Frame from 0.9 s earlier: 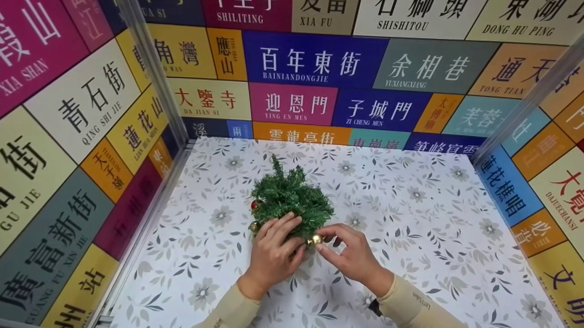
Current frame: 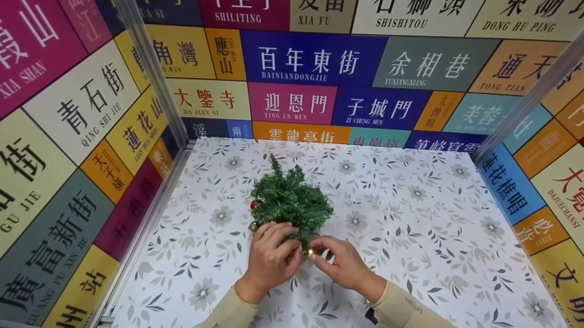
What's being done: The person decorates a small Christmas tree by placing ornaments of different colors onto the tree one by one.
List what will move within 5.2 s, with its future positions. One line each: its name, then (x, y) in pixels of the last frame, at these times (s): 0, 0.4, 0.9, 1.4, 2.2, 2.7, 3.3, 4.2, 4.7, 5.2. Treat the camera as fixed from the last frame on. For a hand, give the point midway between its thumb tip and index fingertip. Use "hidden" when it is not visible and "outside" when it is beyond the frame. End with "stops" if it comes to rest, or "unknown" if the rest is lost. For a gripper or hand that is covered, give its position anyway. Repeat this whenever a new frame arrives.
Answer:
small gold ball ornament: (310, 252) hidden hidden hidden (299, 247) (300, 243) (301, 243) (301, 247) stops
left hand: (305, 240) (306, 240) (308, 239) (305, 241) (296, 232) (298, 227) (298, 224) (297, 229) stops
right hand: (316, 247) (315, 246) (311, 241) (309, 245) (311, 235) (312, 231) (312, 228) (312, 233) stops

